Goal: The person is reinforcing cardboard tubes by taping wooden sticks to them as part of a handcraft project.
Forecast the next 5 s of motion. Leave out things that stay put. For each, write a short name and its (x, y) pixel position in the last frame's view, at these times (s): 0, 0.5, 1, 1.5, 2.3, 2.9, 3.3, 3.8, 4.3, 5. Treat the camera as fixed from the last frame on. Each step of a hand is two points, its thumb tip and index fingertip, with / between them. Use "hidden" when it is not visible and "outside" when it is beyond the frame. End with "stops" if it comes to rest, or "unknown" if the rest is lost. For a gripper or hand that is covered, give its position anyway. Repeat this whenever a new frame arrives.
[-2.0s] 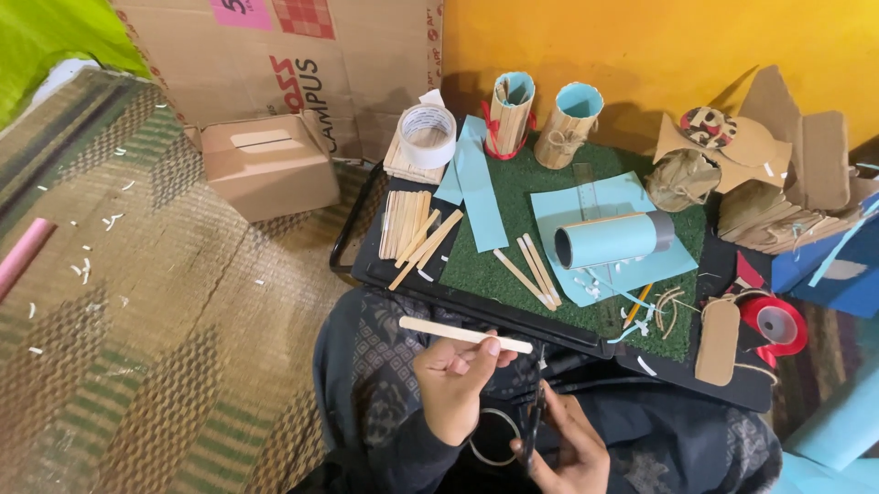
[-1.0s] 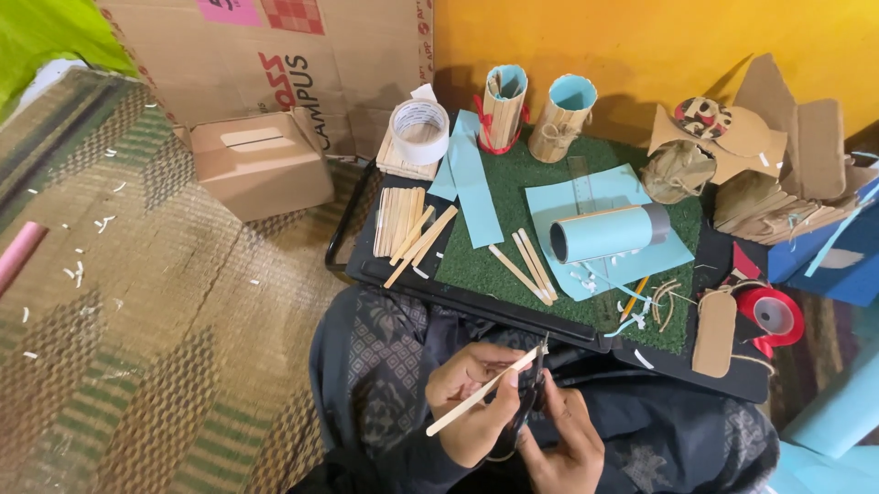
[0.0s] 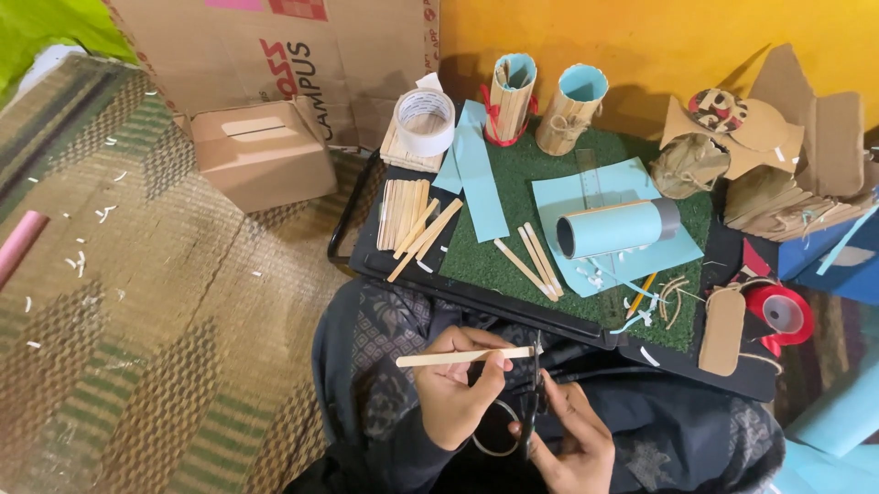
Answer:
wooden craft stick: (466, 357) (463, 366) (454, 339) (455, 337) (454, 339) (456, 335) (470, 320) (481, 310) (503, 298) (529, 301)
green-handled scissors: (533, 395) (530, 394) (531, 405) (525, 408) (526, 411) (524, 412) (525, 414) (521, 419) (600, 354) (663, 307)
left hand: (504, 364)/(491, 358) (505, 367)/(488, 369) (492, 357)/(482, 346) (492, 357)/(480, 346) (493, 361)/(478, 354) (489, 362)/(479, 353) (494, 357)/(492, 341) (498, 351)/(497, 335) (504, 328)/(506, 315) (501, 298)/(520, 296)
right hand: (509, 432)/(536, 375) (518, 425)/(540, 379) (512, 446)/(527, 384) (506, 451)/(518, 388) (513, 456)/(519, 399) (517, 463)/(523, 406) (512, 458)/(517, 403) (515, 467)/(513, 406) (592, 383)/(617, 364) (678, 334)/(678, 321)

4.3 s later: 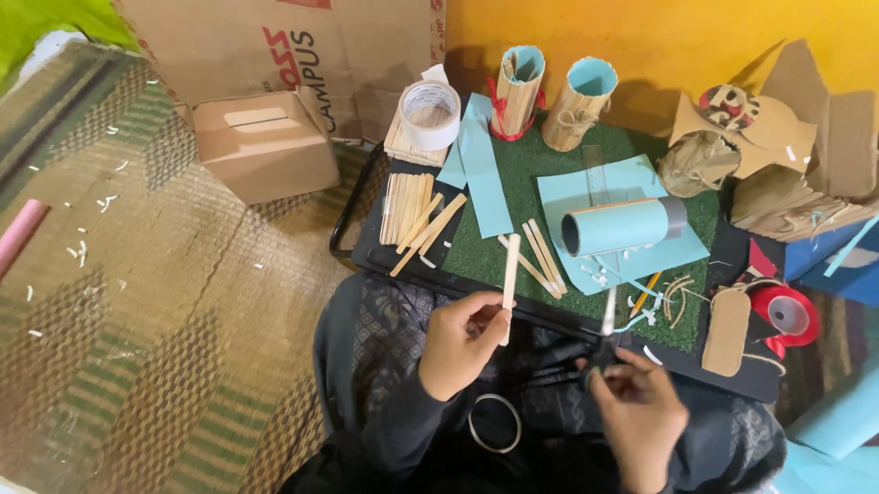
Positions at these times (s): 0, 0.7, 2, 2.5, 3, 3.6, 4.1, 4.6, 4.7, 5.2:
wooden craft stick: (508, 290) (533, 292) (540, 317) (553, 316) stops
green-handled scissors: (604, 346) (670, 299) (685, 303) stops
thin white tape roll: (494, 423) (494, 423) (496, 423) (593, 335) (605, 313) (594, 312) (594, 319) (538, 320) (535, 319) (561, 319)
left hand: (507, 320)/(510, 306) (503, 289)/(524, 287) (489, 311)/(505, 297) (544, 358)/(554, 337) (507, 294)/(509, 282) (596, 366)/(586, 330) (584, 356)/(572, 349) (525, 322)/(536, 320) (521, 316)/(532, 316) (546, 348)/(567, 331)
right hand: (595, 374)/(621, 356) (683, 327)/(682, 313) (510, 407)/(505, 398) (613, 327)/(624, 317) (607, 306)/(610, 277) (602, 307)/(590, 286) (584, 326)/(593, 281) (549, 357)/(550, 320) (542, 364)/(542, 328) (585, 319)/(583, 291)

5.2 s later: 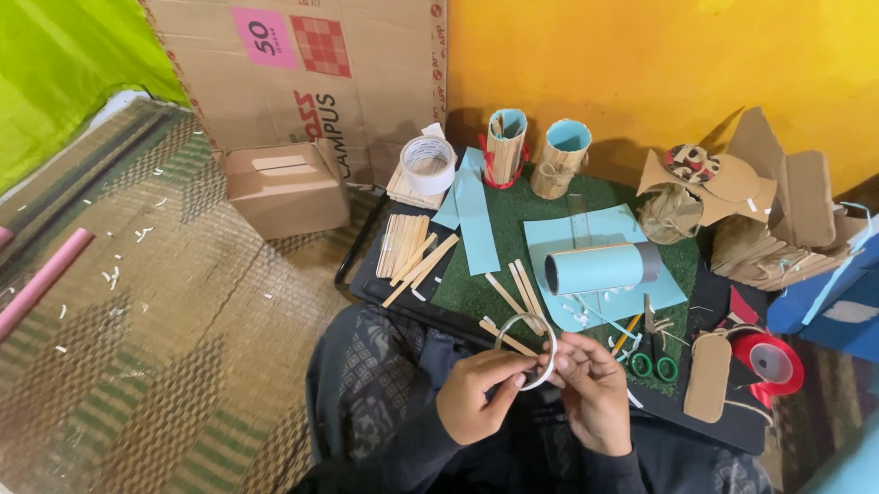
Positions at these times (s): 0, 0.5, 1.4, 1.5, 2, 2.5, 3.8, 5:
thin white tape roll: (526, 351) (521, 343) (482, 332) (484, 333) (483, 344) (474, 352) (482, 350) (490, 362)
left hand: (516, 381)/(535, 365) (526, 378)/(531, 352) (485, 348)/(483, 318) (487, 349)/(485, 318) (488, 360)/(493, 330) (481, 367)/(495, 337) (490, 368)/(484, 321) (487, 347)/(480, 342)
right hand: (563, 361)/(563, 334) (551, 353)/(544, 333) (500, 373)/(504, 352) (500, 373)/(502, 353) (501, 371)/(509, 351) (496, 383)/(494, 365) (515, 366)/(510, 357) (515, 377)/(529, 344)

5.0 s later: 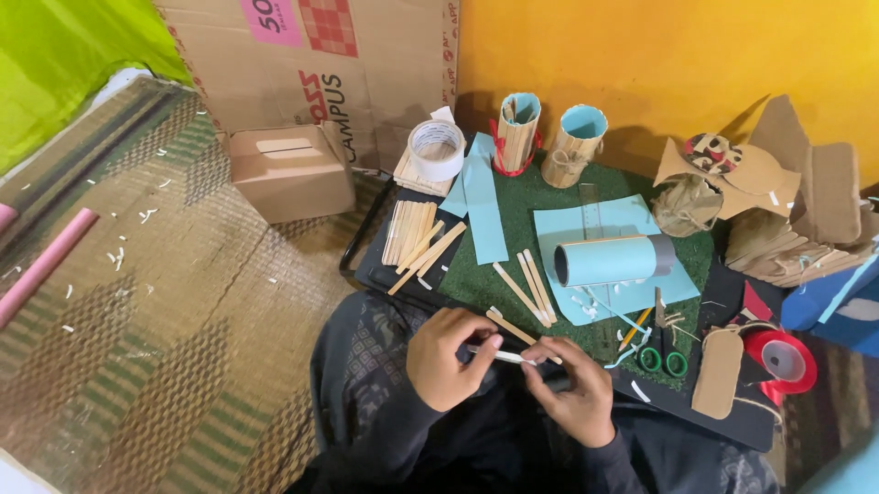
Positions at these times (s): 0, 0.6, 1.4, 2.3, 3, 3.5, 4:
thin white tape roll: (500, 354) (490, 336) (493, 339) (423, 312) (461, 325) (474, 331) (471, 337)
left hand: (497, 339)/(491, 334) (507, 356)/(502, 364) (508, 361)/(505, 367) (465, 320)/(446, 311) (497, 336)/(476, 346) (513, 348)/(497, 348) (510, 357)/(500, 355)
right hand: (525, 370)/(541, 337) (517, 354)/(519, 343) (521, 364)/(524, 363) (536, 358)/(541, 321) (525, 366)/(521, 356) stops

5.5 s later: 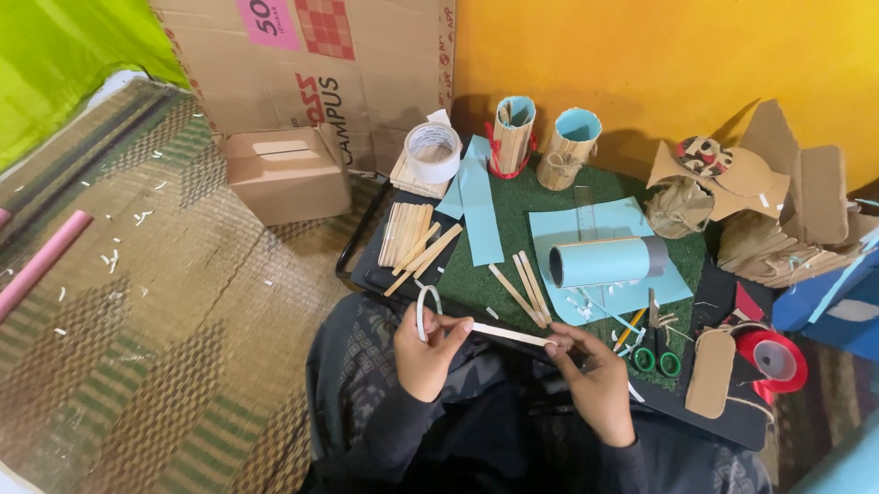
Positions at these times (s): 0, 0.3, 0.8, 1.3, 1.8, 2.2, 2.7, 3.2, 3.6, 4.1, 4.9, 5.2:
wooden craft stick: (497, 331) (513, 331) (519, 334) (520, 335) (520, 336) (520, 331) (513, 333) stops
thin white tape roll: (429, 314) (421, 310) (428, 309) (465, 315) (475, 318) (455, 311) (473, 314) (495, 333) (494, 334) (482, 324) (372, 278) (410, 312)
left hand: (466, 327)/(432, 333) (456, 319)/(448, 317) (455, 323)/(440, 324) (486, 331)/(482, 323) (478, 337)/(487, 332) (493, 335)/(473, 300) (489, 341)/(500, 315) (501, 378)/(530, 353) (503, 378)/(530, 351) (499, 360)/(506, 354) (388, 302)/(401, 302) (443, 321)/(430, 323)
right hand: (551, 352)/(552, 327) (558, 345)/(559, 336) (562, 347)/(561, 339) (559, 348)/(561, 341) (560, 349)/(560, 341) (560, 348)/(563, 343) (557, 345)/(560, 335) (523, 370)/(531, 347) (518, 368)/(528, 351) (518, 372)/(516, 353) (602, 344)/(635, 319) (532, 350)/(545, 301)

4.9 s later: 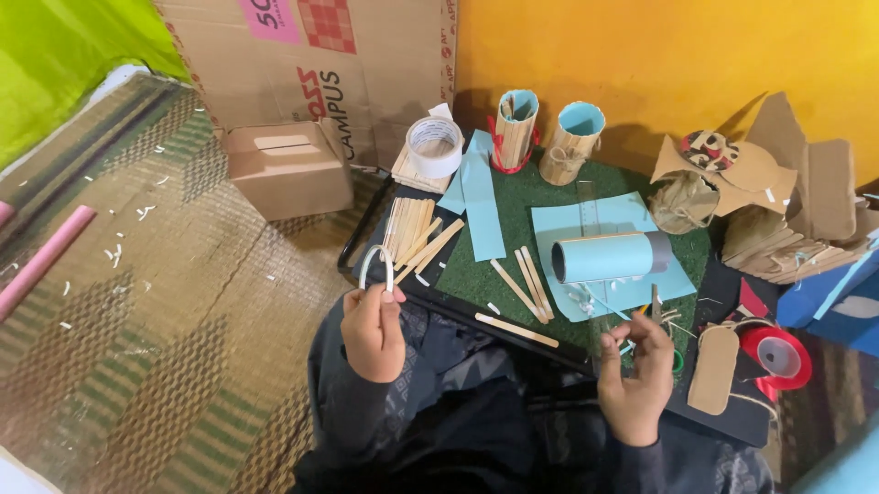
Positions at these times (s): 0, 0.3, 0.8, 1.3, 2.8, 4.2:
wooden craft stick: (516, 329) (513, 330) (511, 311) (470, 331) (485, 352) (490, 312)
thin white tape roll: (376, 274) (413, 308) (460, 333) (455, 326) (459, 327) (454, 321)
left hand: (392, 298)/(404, 298) (447, 318)/(434, 320) (507, 347)/(477, 336) (485, 337)/(462, 333) (504, 355)/(467, 337) (494, 351)/(465, 323)
right hand: (605, 341)/(637, 316) (535, 347)/(548, 299) (536, 345)/(578, 311) (519, 370)/(544, 344) (524, 369)/(544, 326) (525, 354)/(544, 313)

